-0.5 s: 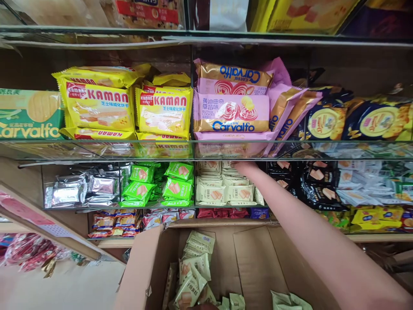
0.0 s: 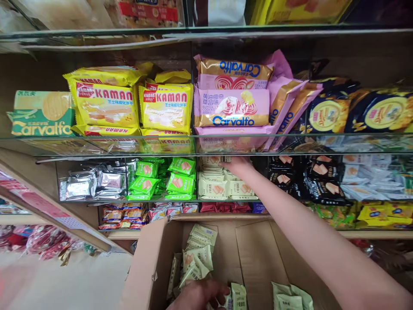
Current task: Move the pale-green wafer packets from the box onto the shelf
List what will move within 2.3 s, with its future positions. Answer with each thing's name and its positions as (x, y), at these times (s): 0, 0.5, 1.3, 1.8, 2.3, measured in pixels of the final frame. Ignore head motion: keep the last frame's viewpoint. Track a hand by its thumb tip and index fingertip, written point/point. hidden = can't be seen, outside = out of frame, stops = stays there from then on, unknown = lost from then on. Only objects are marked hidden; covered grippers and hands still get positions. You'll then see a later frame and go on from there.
left hand: outside/(231, 298) outside (205, 287)/(216, 259) (205, 269)/(213, 254) (203, 270)/(213, 256)

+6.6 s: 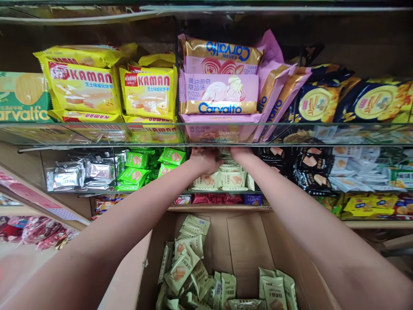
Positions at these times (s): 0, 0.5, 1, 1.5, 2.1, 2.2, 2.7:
pale-green wafer packet: hidden hidden hidden (232, 243) (220, 258) (208, 238) (225, 157)
left hand: (225, 163)/(218, 154) (220, 222)/(224, 212) outside/(222, 294) (231, 263)/(228, 232) (222, 255)/(225, 251) (210, 245)/(213, 238) (210, 274)/(209, 271)
right hand: (228, 143)/(226, 135) (244, 194)/(239, 195) (269, 302)/(255, 292) (248, 228)/(247, 229) (228, 241)/(226, 237) (216, 253)/(213, 238) (240, 158)/(234, 151)

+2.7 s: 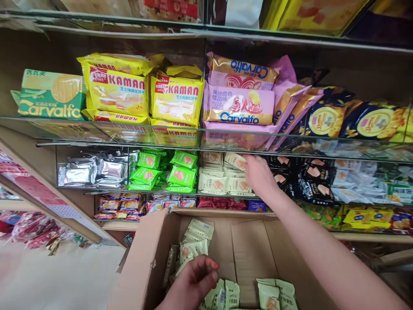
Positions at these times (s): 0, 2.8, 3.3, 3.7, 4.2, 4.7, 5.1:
pale-green wafer packet: (268, 296) (269, 297) (238, 250) (234, 262) (232, 236) (262, 192) (267, 167)
left hand: (221, 273)/(218, 271) (225, 308)/(227, 299) (237, 251)/(233, 235) (236, 260)/(235, 251) (229, 235)/(232, 235) (227, 248)/(227, 247) (237, 266)/(234, 267)
right hand: (249, 163)/(243, 156) (277, 302)/(265, 293) (248, 247)/(244, 232) (240, 247)/(240, 250) (239, 247)/(235, 236) (270, 201)/(281, 197) (271, 170)/(279, 172)

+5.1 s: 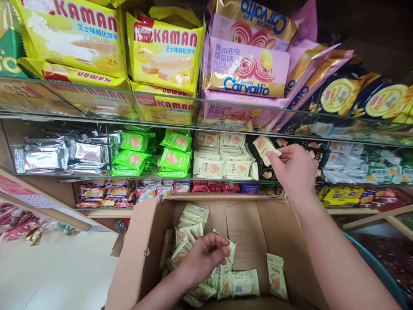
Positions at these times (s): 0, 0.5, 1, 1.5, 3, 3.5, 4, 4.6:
pale-green wafer packet: (266, 150) (254, 159) (228, 211) (261, 154) (253, 147) hidden hidden hidden
left hand: (234, 248)/(229, 248) (231, 246)/(230, 239) (233, 224)/(230, 213) (241, 240)/(237, 233) (236, 275)/(241, 270) (236, 281)/(241, 273) (234, 284)/(239, 275) (224, 261)/(226, 264)
right hand: (269, 153)/(277, 155) (269, 163)/(271, 163) (238, 214)/(236, 196) (262, 158)/(264, 154) (255, 149)/(259, 147) (253, 143)/(248, 144) (242, 131)/(238, 126) (241, 214)/(236, 217)

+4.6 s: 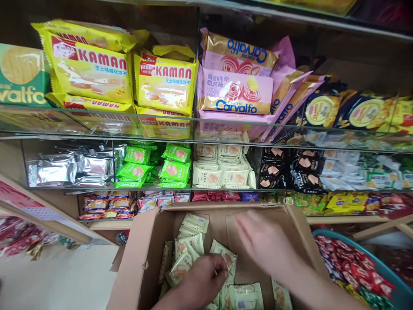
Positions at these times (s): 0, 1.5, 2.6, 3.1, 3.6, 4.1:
pale-green wafer packet: (224, 256) (227, 243) (228, 233) (228, 236) (229, 233) (242, 214)
left hand: (225, 275)/(227, 278) (222, 240)/(218, 230) (218, 234)/(215, 216) (222, 239)/(217, 221) (222, 238)/(217, 219) (226, 242)/(221, 225)
right hand: (241, 224)/(236, 228) (236, 254)/(240, 233) (240, 251)/(244, 242) (236, 263)/(238, 245) (242, 253)/(246, 235) (254, 233)/(259, 222)

